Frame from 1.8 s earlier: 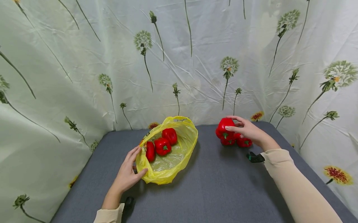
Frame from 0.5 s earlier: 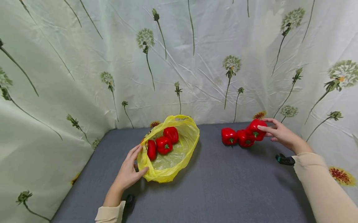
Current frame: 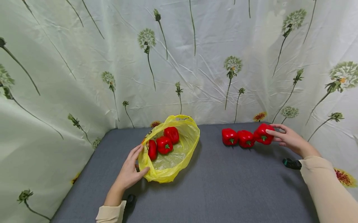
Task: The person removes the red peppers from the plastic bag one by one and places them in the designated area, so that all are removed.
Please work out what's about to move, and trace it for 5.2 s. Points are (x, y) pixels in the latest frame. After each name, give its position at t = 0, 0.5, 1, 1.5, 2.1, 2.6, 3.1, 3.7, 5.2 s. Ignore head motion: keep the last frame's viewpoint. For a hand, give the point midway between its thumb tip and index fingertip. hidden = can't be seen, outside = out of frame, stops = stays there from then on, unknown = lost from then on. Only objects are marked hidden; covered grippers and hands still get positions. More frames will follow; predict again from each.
red bell pepper: (264, 134) (268, 139) (266, 141) (263, 143) stops
right hand: (269, 129) (273, 133) (271, 135) (267, 136) (268, 136) (270, 134) (266, 127) (246, 121) (187, 128)

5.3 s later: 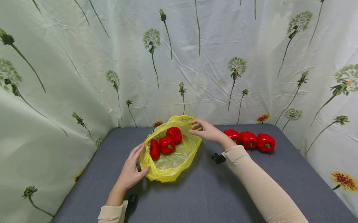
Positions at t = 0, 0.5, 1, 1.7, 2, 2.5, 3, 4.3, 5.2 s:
right hand: (188, 129) (178, 132) (172, 135) (169, 137) (167, 137) (163, 138) (163, 141) (163, 144) (167, 138)

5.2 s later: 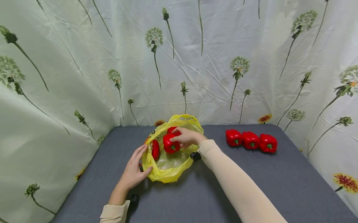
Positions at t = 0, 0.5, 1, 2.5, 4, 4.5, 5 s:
red bell pepper: (171, 143) (175, 140) (181, 139) (207, 142) (229, 151) (234, 153) (236, 155)
right hand: (169, 137) (173, 134) (180, 133) (209, 137) (233, 147) (238, 149) (240, 151)

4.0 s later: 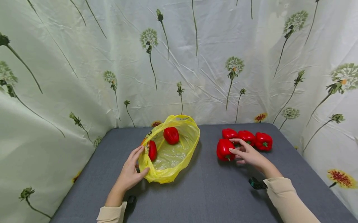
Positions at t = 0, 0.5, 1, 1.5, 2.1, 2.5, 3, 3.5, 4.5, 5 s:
red bell pepper: (225, 150) (230, 152) stops
right hand: (229, 146) (234, 148) (236, 150) (237, 149) (237, 148) (236, 147) (238, 148) (238, 149) (220, 131) (188, 128)

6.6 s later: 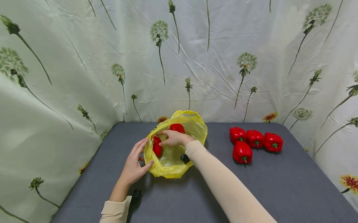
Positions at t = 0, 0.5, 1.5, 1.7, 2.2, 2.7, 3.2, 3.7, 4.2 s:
red bell pepper: (157, 147) (158, 147) (161, 150) (161, 150) (162, 151) (163, 151) (168, 151) stops
right hand: (156, 141) (157, 143) (159, 146) (160, 147) (162, 148) (162, 148) (168, 149) (168, 146) (163, 147)

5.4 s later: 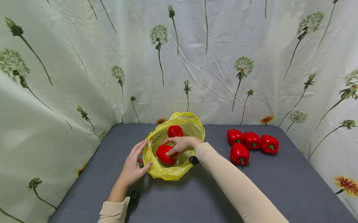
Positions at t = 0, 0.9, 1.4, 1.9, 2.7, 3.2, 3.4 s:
red bell pepper: (166, 154) (169, 147) (178, 140) (188, 137) (208, 137) (222, 139) (229, 141)
right hand: (162, 152) (167, 144) (177, 136) (187, 133) (210, 134) (226, 136) (234, 138)

